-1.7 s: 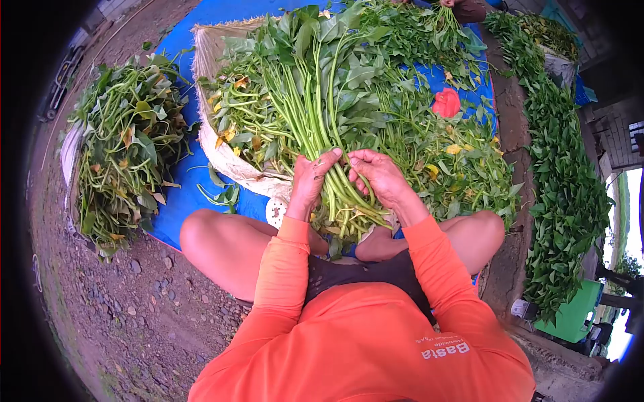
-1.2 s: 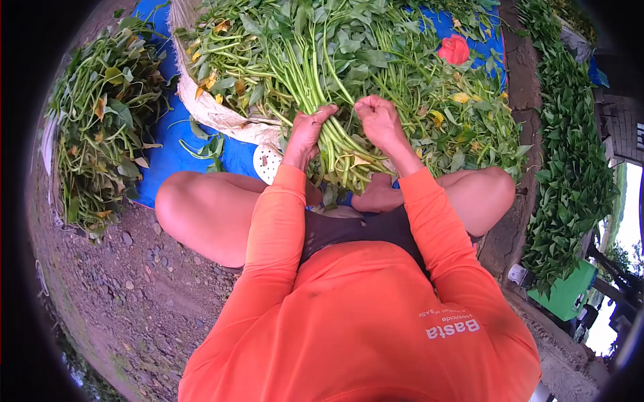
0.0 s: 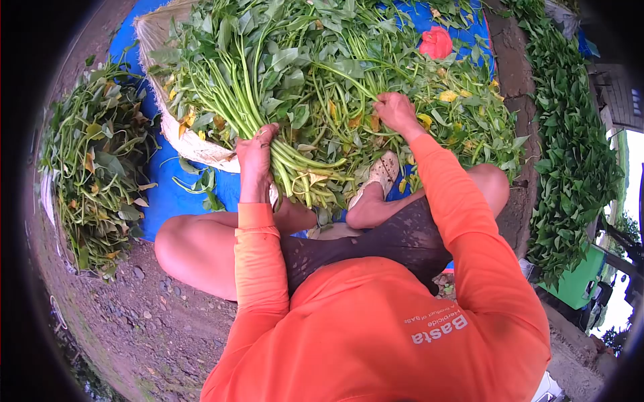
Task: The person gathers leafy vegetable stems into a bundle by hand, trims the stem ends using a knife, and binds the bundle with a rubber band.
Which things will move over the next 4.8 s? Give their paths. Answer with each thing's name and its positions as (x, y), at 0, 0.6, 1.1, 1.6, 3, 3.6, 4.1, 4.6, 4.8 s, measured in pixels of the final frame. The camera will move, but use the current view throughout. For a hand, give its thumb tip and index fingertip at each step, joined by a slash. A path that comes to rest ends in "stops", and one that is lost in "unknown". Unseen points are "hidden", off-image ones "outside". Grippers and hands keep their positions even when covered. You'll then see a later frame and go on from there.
bundle of leafy green stems: (241, 100) (265, 101) (277, 97) (257, 100) (253, 105) (224, 113) (202, 108) (214, 102) (231, 102)
single leafy green stem: (344, 76) (379, 33) (294, 64) hidden hidden hidden hidden hidden hidden
single leafy green stem: hidden hidden hidden hidden hidden hidden (334, 115) (367, 62) (385, 55)
left hand: (274, 125)/(275, 127) (298, 127)/(299, 129) (311, 131)/(316, 131) (289, 122)/(291, 122) (281, 130)/(293, 125) (250, 121)/(260, 118) (228, 118)/(232, 120) (246, 116)/(251, 118) (264, 120)/(268, 122)
right hand: (375, 104)/(380, 101) (408, 105)/(408, 89) (322, 146)/(321, 135) (354, 174)/(351, 166) (366, 134)/(365, 125) (372, 157)/(373, 159) (338, 135)/(342, 130) (389, 84)/(388, 89) (413, 89)/(404, 88)

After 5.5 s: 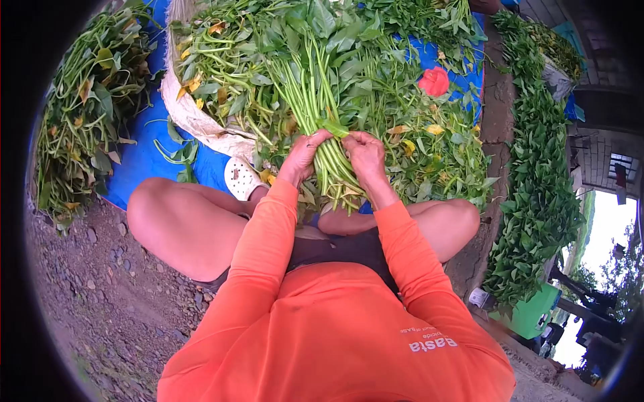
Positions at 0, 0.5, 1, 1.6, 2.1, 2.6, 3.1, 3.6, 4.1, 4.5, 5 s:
bundle of leafy green stems: (315, 106) (312, 122) (278, 85) (301, 86) (320, 81) (315, 85) (348, 88) (356, 97) (384, 88) (356, 94) (312, 75)
single leafy green stem: hidden hidden hidden (392, 95) (447, 102) (446, 132) (480, 146) (485, 118) (421, 88) hidden hidden
left hand: (329, 132)/(333, 131) (323, 148)/(320, 154) (301, 109)/(300, 109) (311, 121)/(296, 115) (334, 112)/(329, 108) (335, 116)/(329, 115) (356, 129)/(346, 119) (362, 139)/(347, 127) (388, 150)/(386, 129) (370, 135)/(367, 123) (327, 102)/(328, 102)
right hand: (344, 139)/(341, 137) (327, 161)/(324, 162) (403, 148)/(404, 149) (401, 103)/(402, 98) (417, 109)/(418, 111) (419, 154)/(418, 160) (464, 171)/(482, 155) (457, 150)/(468, 139) (392, 134)/(399, 117) (416, 148)/(413, 126) (399, 170)/(393, 166)

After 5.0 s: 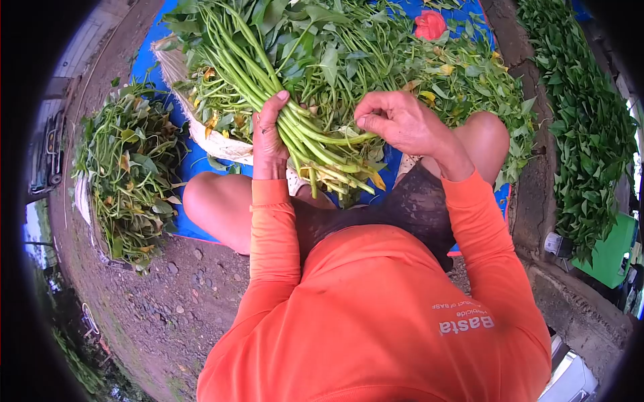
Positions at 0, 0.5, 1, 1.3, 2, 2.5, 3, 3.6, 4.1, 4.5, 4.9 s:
bundle of leafy green stems: (262, 80) (277, 67) (254, 64) (253, 60) (216, 42) outside outside outside outside (422, 44) (400, 109)
left hand: (282, 93)/(290, 92) (289, 78)/(305, 79) (268, 72)/(278, 71) (266, 70)/(279, 69) (242, 56)/(243, 57) outside/(302, 0) (314, 3)/(308, 8) (286, 1)/(279, 10) outside (353, 41)/(368, 13) (363, 96)/(381, 76)
right hand: (368, 120)/(366, 118) (351, 136)/(342, 130) (437, 107)/(436, 102) (363, 147)/(362, 140) (531, 80)/(531, 79) (389, 101)/(385, 83) (368, 96)/(366, 89) (394, 127)/(402, 116) (477, 188)/(484, 179) (444, 222)/(445, 210) (413, 63)/(419, 48)

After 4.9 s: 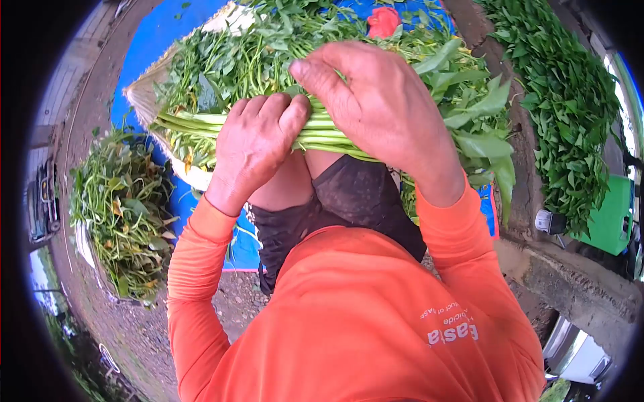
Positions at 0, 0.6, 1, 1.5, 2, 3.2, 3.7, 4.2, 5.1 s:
bundle of leafy green stems: (327, 131) (295, 182) (296, 194) (300, 199) (318, 204) (340, 202) (346, 174) (326, 136) (358, 162)
left hand: (291, 126)/(300, 104) (305, 221)/(283, 182) (280, 187)/(262, 174) (294, 197)/(292, 181) (326, 146)/(305, 157) (333, 195)/(338, 195) (320, 188)/(308, 182) (303, 154)/(276, 138) (301, 177)/(323, 135)
right hand: (306, 93)/(317, 72) (301, 172)/(302, 144) (318, 215)/(313, 178) (299, 198)/(288, 179) (335, 198)/(340, 195) (355, 225)/(356, 220) (341, 216)/(348, 212) (326, 181)/(320, 162) (316, 205)/(297, 198)

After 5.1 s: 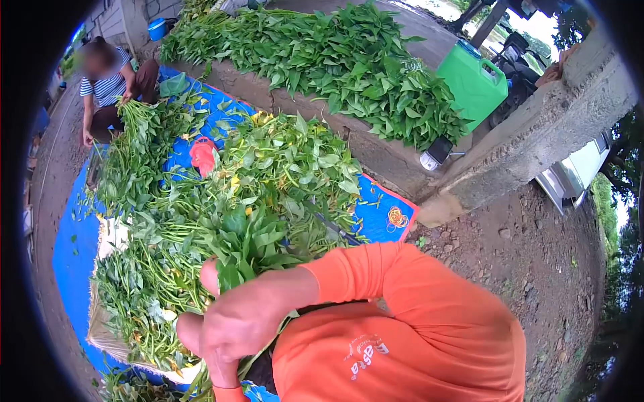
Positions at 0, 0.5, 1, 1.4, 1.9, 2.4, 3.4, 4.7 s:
bundle of leafy green stems: (241, 296) (247, 308) (240, 332) (246, 327) (253, 317) (259, 319) (253, 351) outside
left hand: (232, 328)/(216, 295) (240, 329)/(215, 313) (176, 339)/(164, 332) (240, 340)/(211, 315) (246, 346)/(222, 319) (264, 353)/(250, 333) (249, 388)/(223, 372) unknown
right hand: (227, 346)/(222, 348) (253, 324)/(222, 308) (234, 311)/(225, 309) (253, 309)/(217, 308) (271, 278)/(228, 282) (306, 232)/(278, 221) (261, 363)/(234, 350) outside/(109, 392)

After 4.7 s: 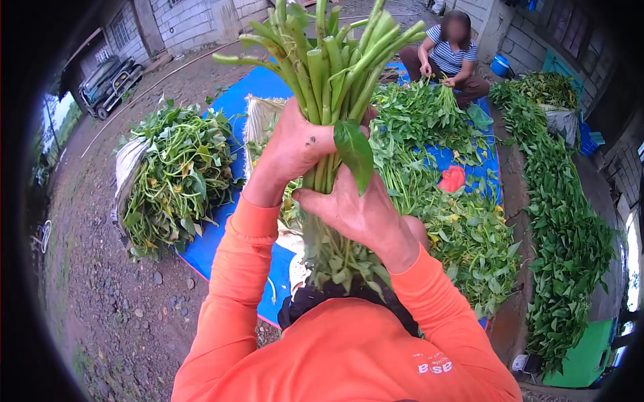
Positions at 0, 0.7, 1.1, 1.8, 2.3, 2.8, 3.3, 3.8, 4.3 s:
bundle of leafy green stems: (332, 161) (362, 296) (356, 291) (366, 281) (366, 286) (366, 285) (365, 291) (363, 286) (373, 269)
left hand: (365, 140)/(361, 104) (391, 307)/(398, 297) (385, 300)/(397, 273) (397, 296)/(385, 267) (393, 299)/(382, 268) (392, 302)/(382, 266) (393, 302)/(383, 276) (391, 303)/(382, 278) (397, 274)/(405, 263)
right hand: (314, 192)/(341, 130) (407, 296)/(407, 282) (398, 287)/(393, 277) (426, 259)/(425, 263) (416, 264)/(417, 255) (414, 262)/(412, 251) (410, 266)/(414, 264) (452, 256)/(453, 254) (439, 258)/(441, 255)

